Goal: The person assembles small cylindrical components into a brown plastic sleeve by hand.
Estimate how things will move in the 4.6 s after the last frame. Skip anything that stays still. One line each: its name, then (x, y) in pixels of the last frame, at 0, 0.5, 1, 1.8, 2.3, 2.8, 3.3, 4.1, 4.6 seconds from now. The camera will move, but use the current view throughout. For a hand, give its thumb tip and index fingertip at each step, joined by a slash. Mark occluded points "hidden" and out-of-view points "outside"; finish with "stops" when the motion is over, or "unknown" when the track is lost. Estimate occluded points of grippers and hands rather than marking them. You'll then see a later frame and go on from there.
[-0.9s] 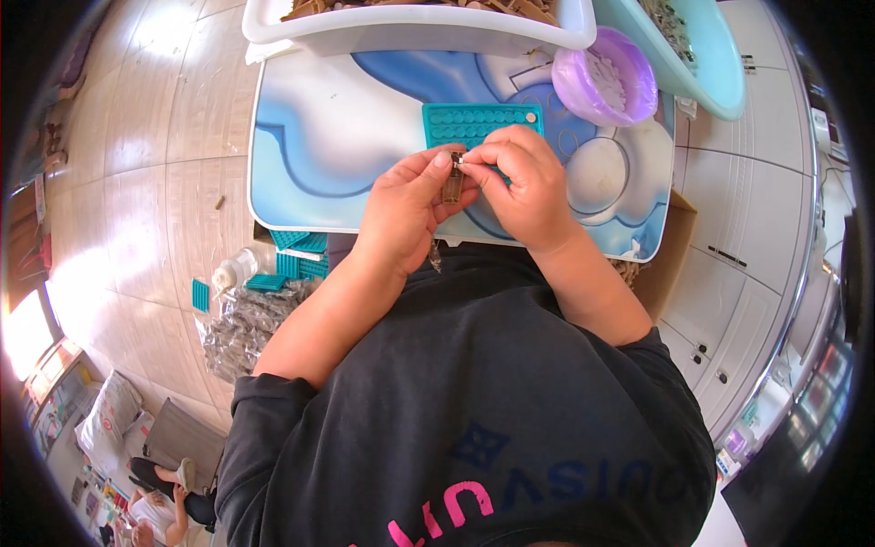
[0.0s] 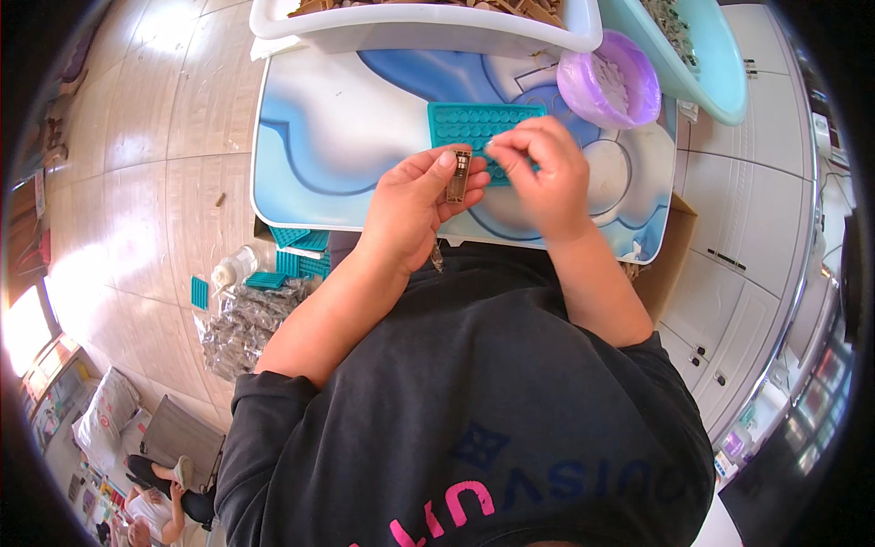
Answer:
brown plastic housing with wired light: (458, 178) (451, 180) (427, 169) (445, 180) (466, 191) (480, 196) (478, 200) (512, 191) (501, 189)
brown plastic cover: hidden hidden hidden (577, 193) (584, 188) (513, 199) (485, 200) (511, 187) (500, 186)
left hand: (448, 150)/(468, 151) (444, 153)/(465, 151) (419, 144)/(441, 141) (445, 153)/(452, 145) (464, 161)/(477, 152) (459, 156)/(489, 162) (461, 163)/(495, 162) (497, 213)/(491, 180) (501, 196)/(498, 181)
right hand: (498, 148)/(506, 141) (463, 163)/(468, 157) outside (594, 175)/(586, 180) (595, 182)/(604, 159) (507, 226)/(528, 163) (485, 228)/(495, 167) (532, 201)/(527, 168) (516, 178)/(507, 168)

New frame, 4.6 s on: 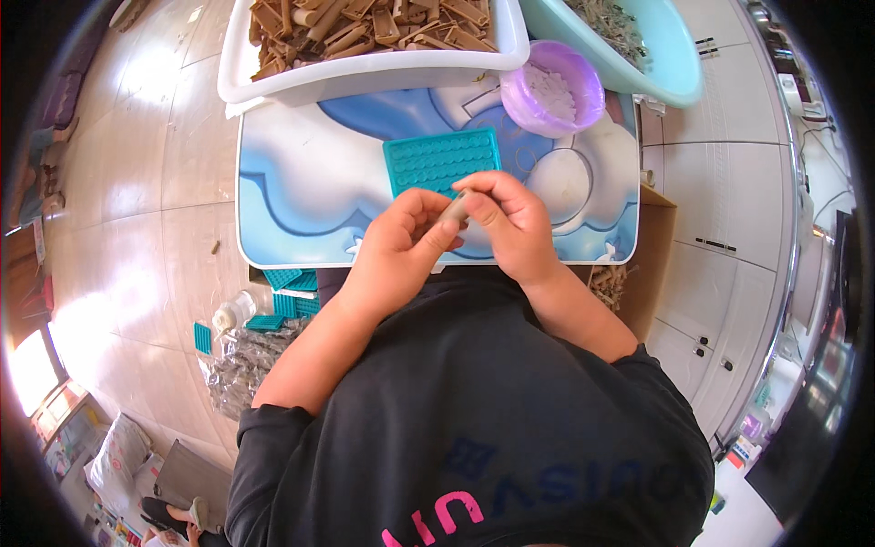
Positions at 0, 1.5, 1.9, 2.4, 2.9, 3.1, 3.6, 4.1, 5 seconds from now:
brown plastic housing with wired light: (455, 212) (445, 221) (443, 228) (452, 234) (452, 235) (452, 237) (454, 240) (453, 239) (496, 222)
brown plastic cover: (454, 209) (445, 221) (443, 228) (451, 234) (452, 235) (451, 237) (452, 240) (453, 239) (496, 220)
left hand: (455, 219)/(454, 206) (432, 195)/(458, 195) (435, 201)/(454, 200) (449, 202)/(464, 217) (446, 208)/(457, 202) (445, 207)/(457, 206) (451, 211)/(466, 214) (450, 209)/(465, 208) (465, 211)/(468, 209)
right hand: (467, 200)/(460, 192) (512, 168)/(516, 160) (476, 222)/(477, 215) (473, 228)/(482, 215) (476, 229)/(482, 220) (475, 230)/(482, 222) (474, 234)/(481, 227) (476, 229)/(479, 221) (500, 236)/(509, 217)

